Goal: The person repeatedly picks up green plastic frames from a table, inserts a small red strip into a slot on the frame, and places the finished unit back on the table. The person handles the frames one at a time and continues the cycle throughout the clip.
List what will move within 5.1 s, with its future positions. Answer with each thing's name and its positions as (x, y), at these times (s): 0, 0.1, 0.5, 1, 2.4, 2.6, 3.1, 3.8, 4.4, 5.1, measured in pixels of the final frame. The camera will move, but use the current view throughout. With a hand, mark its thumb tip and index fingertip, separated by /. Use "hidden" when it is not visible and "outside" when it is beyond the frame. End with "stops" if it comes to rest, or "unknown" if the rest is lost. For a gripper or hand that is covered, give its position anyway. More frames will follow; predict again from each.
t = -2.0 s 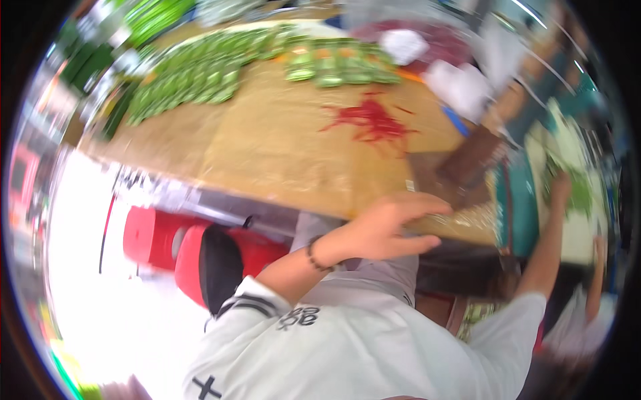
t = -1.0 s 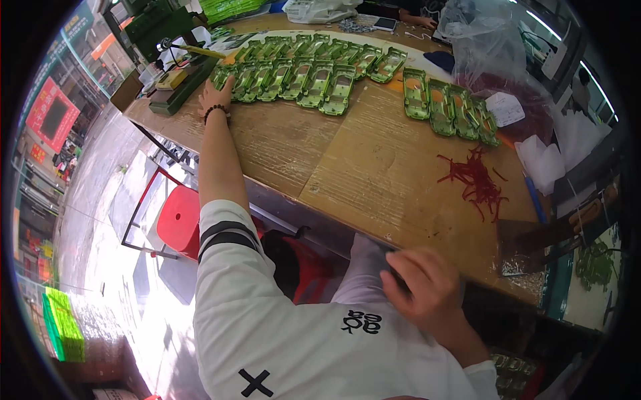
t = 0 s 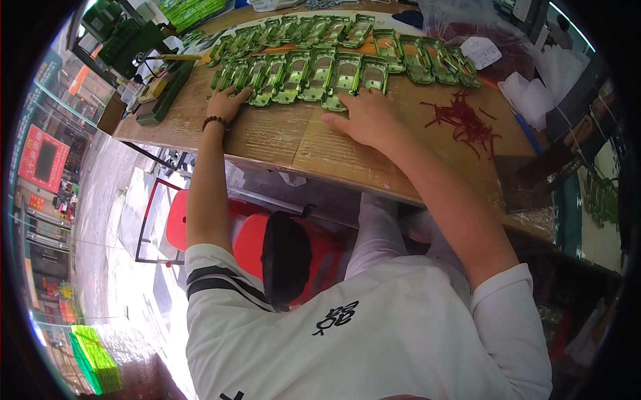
green toy car shell: (463, 67) (463, 67) (463, 67) (459, 72) (448, 221) (454, 224) (462, 236) (460, 233) (461, 236) (465, 251)
green toy car shell: (374, 80) (390, 84) (397, 100) stops
green toy car shell: (344, 80) (360, 86) (369, 93) stops
green toy car shell: (319, 74) (331, 79) (336, 85) stops
green toy car shell: (292, 76) (303, 81) stops
green toy car shell: (269, 80) (277, 83) (281, 86) (275, 86) stops
green toy car shell: (252, 77) (259, 79) (266, 80) (257, 86) stops
thin red plastic strip: hidden hidden hidden hidden (471, 150) (491, 187) (477, 233) (488, 231) (482, 235) (475, 228)
left hand: (250, 91)/(232, 89) (257, 95)/(238, 92) (279, 75)/(262, 58) (473, 80)/(451, 73) (429, 241)/(435, 193) (434, 248)/(439, 200) (453, 266)/(462, 226) (457, 267)/(469, 232) (458, 267)/(468, 231) (449, 253)/(463, 224)
right hand: (328, 119)/(348, 101) (342, 125)/(362, 108) (398, 247)/(400, 218) (469, 280)/(471, 270) (484, 161)/(481, 151) (493, 195)/(497, 180) (485, 236)/(486, 224) (480, 244)/(492, 225) (467, 248)/(484, 223) (477, 277)/(493, 227)

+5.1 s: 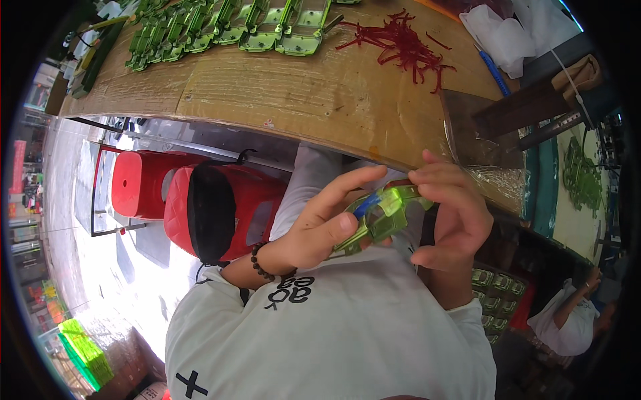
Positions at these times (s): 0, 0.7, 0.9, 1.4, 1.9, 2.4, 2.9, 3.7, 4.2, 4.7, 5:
green toy car shell: (379, 216) (485, 236) (524, 230) (530, 195) (538, 197) (540, 199) (534, 205) (544, 203) (544, 202) (564, 218) (564, 165)
left hand: (353, 216)/(385, 176) (415, 181)/(455, 235) (423, 167)/(439, 191) (470, 161)/(481, 131) (470, 179)/(485, 141) (467, 187)/(488, 147) (471, 196)/(489, 142) (480, 197)/(499, 142) (479, 198)/(502, 141) (440, 131)/(450, 91) (437, 128)/(447, 95)
right hand: (400, 254)/(425, 186) (486, 211)/(467, 184) (504, 196)/(486, 173) (508, 158)/(492, 137) (511, 160)/(491, 140) (514, 162)/(495, 141) (520, 175)/(500, 148) (530, 180)/(515, 153) (532, 181)/(519, 153) (571, 202)/(557, 183) (567, 154)/(570, 156)

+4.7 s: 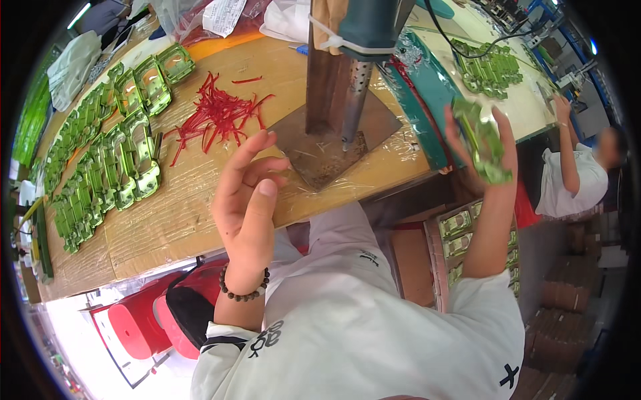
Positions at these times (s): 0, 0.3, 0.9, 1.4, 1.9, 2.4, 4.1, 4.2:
green toy car shell: (480, 141) (461, 73) stops
green toy car shell: (143, 154) (143, 154) (145, 159) (152, 176) (147, 180) (208, 259) (370, 245) (377, 230)
thin red plastic strip: hidden hidden hidden hidden (208, 144) (210, 227) hidden hidden
left hand: (270, 183)/(260, 135) (266, 182)/(255, 145) (169, 167)/(152, 178) (175, 191)/(160, 204) (171, 195)/(156, 207) (231, 303)/(213, 305) (311, 286)/(281, 216) (308, 265)/(277, 198)
right hand: (487, 107)/(459, 101) (460, 60)/(465, 58) (462, 134)/(466, 139) (229, 141)/(225, 134) (222, 136)/(219, 132) (222, 214)/(198, 221) (391, 195)/(342, 188) (390, 188)/(343, 183)

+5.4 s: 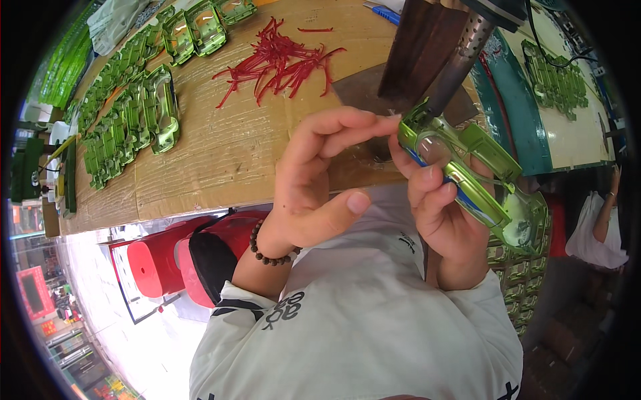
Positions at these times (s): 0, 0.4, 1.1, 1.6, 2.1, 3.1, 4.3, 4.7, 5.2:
green toy car shell: (473, 175) (475, 175) (483, 176) (481, 177) (476, 174) (524, 73) (548, 71) hidden hidden
green toy car shell: (163, 108) (163, 108) (163, 108) (163, 108) (163, 108) (163, 108) (172, 118) (175, 121) (191, 108)
right hand: (477, 139)/(410, 119) (481, 141)/(412, 122) (491, 138)/(449, 115) (497, 130)/(459, 119) (491, 137)/(456, 123) (520, 62)/(529, 58) (290, 119)/(318, 75) (287, 121)/(287, 105) (296, 118)/(285, 104)

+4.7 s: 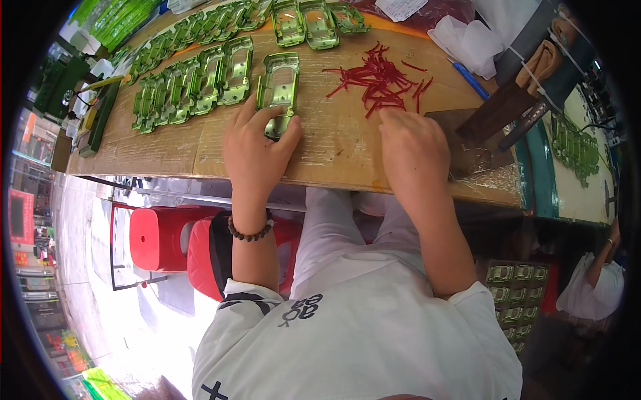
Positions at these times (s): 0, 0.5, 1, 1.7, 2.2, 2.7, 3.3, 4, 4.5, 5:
green toy car shell: (277, 92) (296, 88) (321, 162) (381, 212) (383, 209) (397, 251) (404, 251) (397, 251) (395, 265) (400, 257)
thin red plastic strip: hidden (371, 122) (385, 147) (407, 202) (418, 193) (443, 234) (449, 234) (438, 224) (431, 247) (438, 229)
left hand: (296, 121)/(276, 111) (312, 108)/(272, 77) (340, 195)/(297, 138) (389, 251)/(377, 181) (388, 249)/(369, 182) (347, 237)/(408, 256) (358, 239)/(415, 258) (358, 249)/(416, 255) (358, 269)/(415, 262) (363, 253)/(420, 262)
right hand: (383, 130)/(384, 117) (393, 130)/(386, 115) (402, 157)/(397, 141) (418, 207)/(418, 193) (406, 220)/(426, 192) (438, 265)/(444, 227) (446, 263)/(446, 226) (439, 261)/(444, 234) (442, 285)/(441, 260) (447, 283)/(447, 244)

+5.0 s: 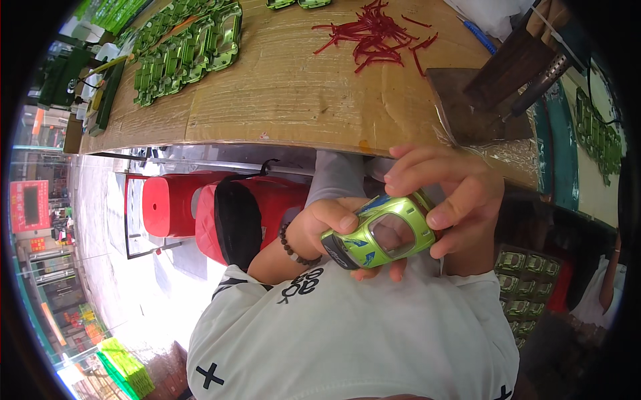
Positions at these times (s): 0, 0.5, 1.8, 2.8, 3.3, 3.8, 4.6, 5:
green toy car shell: (379, 231) (376, 187) (465, 224) (520, 180) (522, 184) (524, 182) (529, 186) (530, 186)
thin red plastic strip: (429, 202) (443, 188) hidden hidden hidden hidden hidden hidden
left hand: (342, 221)/(411, 239) (385, 235)/(366, 152) (423, 262)/(436, 141) (463, 180)/(478, 103) (463, 185)/(482, 106) (466, 186)/(484, 108) unknown
right hand: (436, 269)/(435, 222) (414, 245)/(446, 175) (507, 200)/(481, 158) (531, 145)/(488, 116) (523, 143)/(495, 121) (524, 141)/(498, 120) (543, 149)/(523, 128) (545, 150)/(525, 130)

